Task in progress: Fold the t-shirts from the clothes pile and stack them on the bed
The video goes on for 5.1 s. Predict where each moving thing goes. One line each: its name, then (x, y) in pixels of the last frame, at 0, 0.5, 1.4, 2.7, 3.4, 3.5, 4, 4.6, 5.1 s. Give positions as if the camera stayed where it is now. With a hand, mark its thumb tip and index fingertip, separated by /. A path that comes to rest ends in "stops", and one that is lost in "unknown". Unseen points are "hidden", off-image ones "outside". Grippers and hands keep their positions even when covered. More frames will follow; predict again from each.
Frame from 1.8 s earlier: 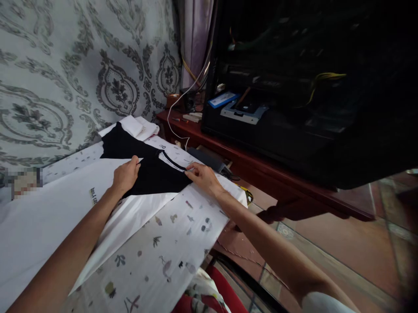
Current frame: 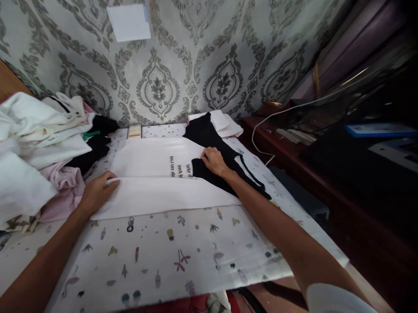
white t-shirt with black sleeves: (175, 174) (176, 175) (175, 172) (175, 177) (171, 184) stops
left hand: (118, 181)/(116, 182) (117, 181)/(116, 182) (125, 198)/(122, 182) (147, 140)/(148, 142) (123, 171)/(129, 172) (116, 171)/(123, 171) (105, 178)/(111, 179) (131, 180)/(134, 179) (131, 181)/(135, 179)
right hand: (202, 156)/(201, 159) (200, 153)/(200, 156) (203, 178)/(199, 167) (211, 114)/(209, 112) (243, 194)/(234, 191) (242, 194)/(235, 191) (241, 194)/(236, 190) (235, 147)/(237, 157) (234, 147)/(232, 149)

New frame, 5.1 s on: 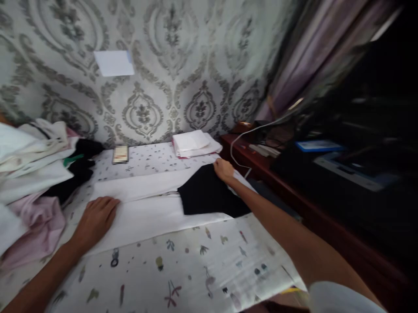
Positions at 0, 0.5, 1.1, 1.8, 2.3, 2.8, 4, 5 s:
left hand: (116, 205)/(121, 203) (81, 204)/(86, 199) (99, 208)/(99, 205) (94, 208)/(98, 200) (86, 196)/(90, 196) (91, 209)/(93, 206) (105, 195)/(112, 189) (116, 189)/(120, 182)
right hand: (217, 163)/(216, 165) (222, 184)/(225, 184) (216, 172)/(218, 175) (219, 171)/(220, 171) (163, 197)/(159, 191) (110, 195)/(108, 196) (145, 193)/(143, 193) (176, 190)/(170, 192)

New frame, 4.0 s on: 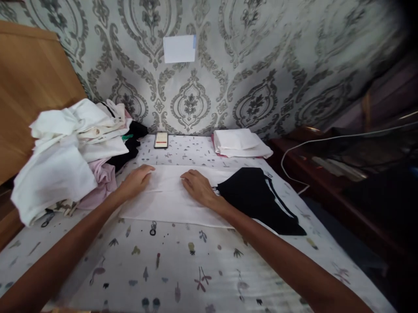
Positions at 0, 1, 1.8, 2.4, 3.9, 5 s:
left hand: (149, 174)/(154, 171) (156, 171)/(159, 165) (155, 171)/(158, 165) (163, 182)/(162, 170) (227, 203)/(233, 206) (177, 190)/(178, 190)
right hand: (183, 181)/(180, 180) (213, 187)/(206, 187) (178, 192)/(173, 183) (189, 181)/(185, 175) (288, 216)/(281, 211) (170, 178)/(166, 179)

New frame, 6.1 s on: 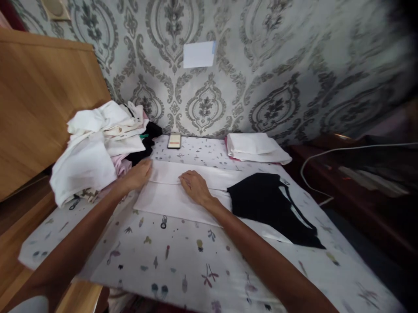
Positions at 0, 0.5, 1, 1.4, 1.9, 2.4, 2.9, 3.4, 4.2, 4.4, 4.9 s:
white t-shirt with black sleeves: (210, 197) (207, 196) (209, 192) (209, 194) (210, 194) (216, 195) (239, 199) (237, 197) (236, 198) (236, 198) (232, 198)
left hand: (151, 170)/(153, 164) (169, 177)/(167, 166) (160, 173)/(156, 163) (155, 163)/(155, 161) (157, 163)/(153, 162) (170, 171)/(166, 166) (205, 178)/(207, 175) (222, 210)/(220, 190) (221, 238)/(227, 233) (204, 180)/(203, 169) (194, 170)/(191, 160)
right hand: (181, 178)/(178, 181) (215, 176)/(218, 169) (248, 176)/(248, 170) (205, 185)/(200, 177) (182, 187)/(178, 181) (209, 169)/(195, 166) (217, 175)/(211, 170) (223, 182)/(220, 167) (213, 182)/(211, 177) stops

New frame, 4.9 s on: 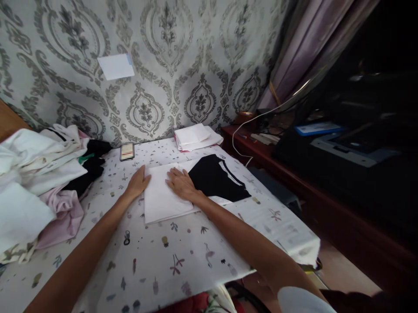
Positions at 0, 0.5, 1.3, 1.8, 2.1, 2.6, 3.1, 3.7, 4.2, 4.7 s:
white t-shirt with black sleeves: (189, 186) (191, 184) (200, 189) (197, 190) (197, 190) (194, 190) (197, 194) (196, 191) (183, 187) (192, 150)
left hand: (151, 174)/(147, 166) (161, 186)/(159, 178) (202, 172)/(200, 175) (197, 184)/(197, 173) (200, 189)/(197, 177) (184, 176)/(181, 167) (195, 185)/(190, 172) (177, 197)/(171, 191) (155, 183)/(156, 181) (175, 148)/(171, 140)
right hand: (166, 180)/(166, 174) (173, 170)/(172, 165) (214, 165)/(191, 171) (206, 161)/(194, 166) (219, 164)/(213, 162) (193, 197)/(193, 183) (193, 172)/(190, 166) (188, 165)/(185, 164) (202, 167)/(203, 169) (211, 138)/(209, 139)

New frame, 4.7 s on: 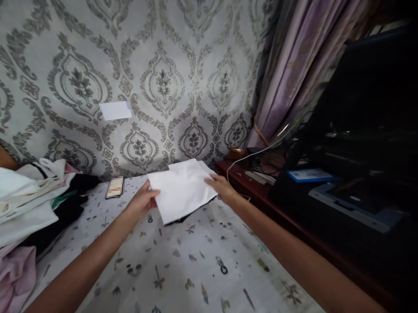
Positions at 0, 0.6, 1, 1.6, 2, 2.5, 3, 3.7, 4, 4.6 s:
white t-shirt with black sleeves: (182, 193) (190, 173) (192, 171) (188, 173) stops
black sleeveless top: (62, 217) (62, 217) (62, 217) (62, 217) (53, 218) (43, 233) (117, 284) (99, 245) (121, 267) (136, 253)
left hand: (163, 191)/(160, 180) (175, 175)/(172, 172) (139, 213)/(145, 209) (51, 227)/(69, 212) (32, 216)/(56, 201) (32, 209)/(44, 198) (83, 220)/(93, 213) (13, 220)/(13, 216) (6, 294)/(8, 300) (84, 276)/(98, 263)
right hand: (202, 180)/(201, 180) (208, 172)/(209, 168) (186, 184)/(185, 180) (142, 243)/(136, 240) (90, 227)/(90, 223) (49, 251)/(70, 244) (146, 292)/(167, 294) (201, 203)/(200, 195) (204, 260)/(203, 252) (201, 256)/(197, 246)

